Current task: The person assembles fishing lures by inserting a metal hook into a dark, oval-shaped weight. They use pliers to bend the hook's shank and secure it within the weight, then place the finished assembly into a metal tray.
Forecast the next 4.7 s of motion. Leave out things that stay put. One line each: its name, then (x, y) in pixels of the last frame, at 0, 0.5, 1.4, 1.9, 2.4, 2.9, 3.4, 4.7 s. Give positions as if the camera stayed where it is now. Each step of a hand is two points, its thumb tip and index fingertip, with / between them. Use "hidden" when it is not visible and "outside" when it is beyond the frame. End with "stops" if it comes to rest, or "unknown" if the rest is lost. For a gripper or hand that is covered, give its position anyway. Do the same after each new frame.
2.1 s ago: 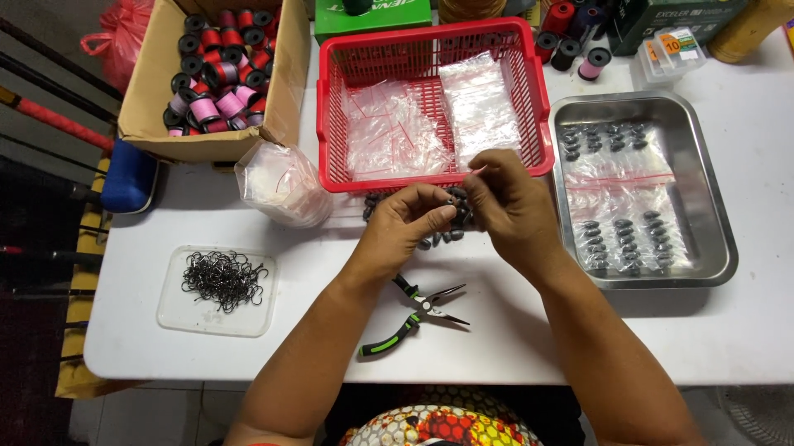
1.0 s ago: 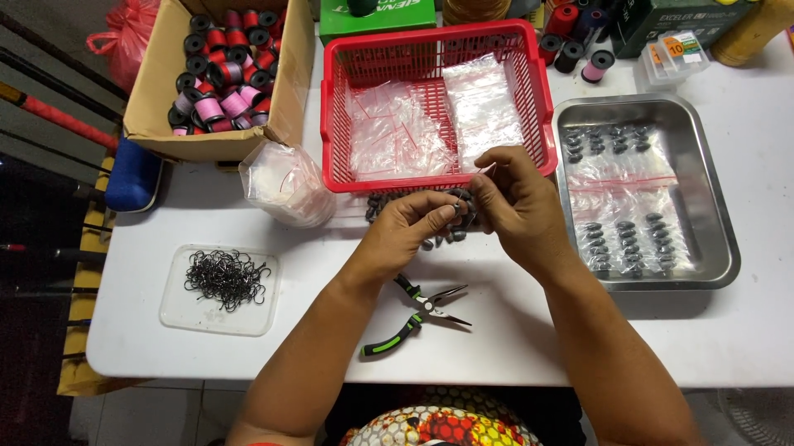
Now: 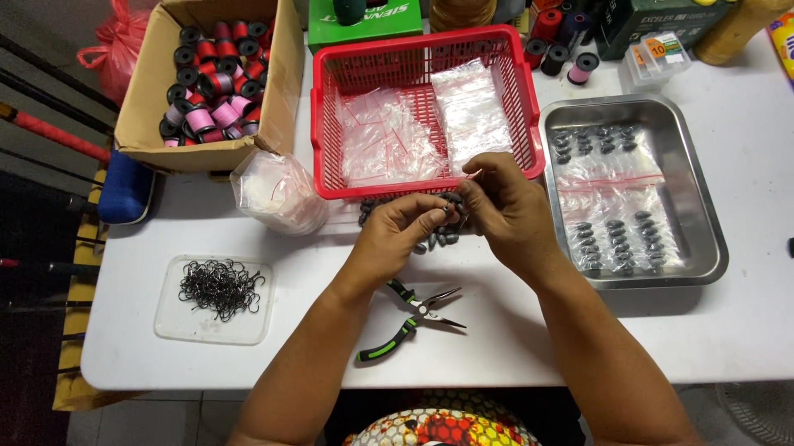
thin red fishing line: (468, 180) (452, 193) (451, 190) (450, 192) (461, 183) (464, 183) (460, 188) (452, 194)
right hand: (460, 185)/(463, 172) (447, 193)/(448, 181) (452, 189)/(444, 170) (453, 197)/(452, 179) (457, 184)/(464, 172) (466, 181)/(463, 171) (468, 185)/(463, 175) (456, 189)/(445, 178)

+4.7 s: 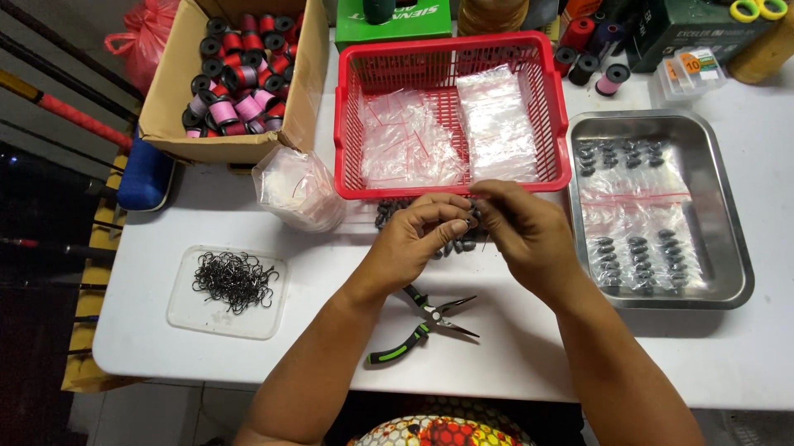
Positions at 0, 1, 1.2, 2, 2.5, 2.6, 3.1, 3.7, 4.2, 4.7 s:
small black fishing hook: (470, 217) (444, 207) (441, 206) (440, 206) (439, 204) (438, 203) (445, 202) (454, 209) stops
thin red fishing line: (474, 202) (509, 178) (525, 178) (501, 190) (501, 190) (509, 186) (507, 180) (504, 184) (501, 188) (493, 190)
left hand: (464, 223)/(472, 217) (444, 215)/(435, 203) (439, 215)/(431, 203) (440, 212)/(429, 202) (438, 211)/(429, 201) (436, 212)/(427, 201) (442, 213)/(433, 204) (456, 218)/(447, 208) (457, 218)/(438, 213) (457, 216)/(436, 213)
right hand: (480, 198)/(469, 187) (589, 162)/(587, 152) (622, 151)/(618, 145) (557, 155)/(552, 156) (555, 158)/(566, 140) (580, 153)/(584, 132) (579, 158)/(569, 152) (563, 163)/(557, 160) (555, 167)/(551, 163) (542, 172)/(537, 170)

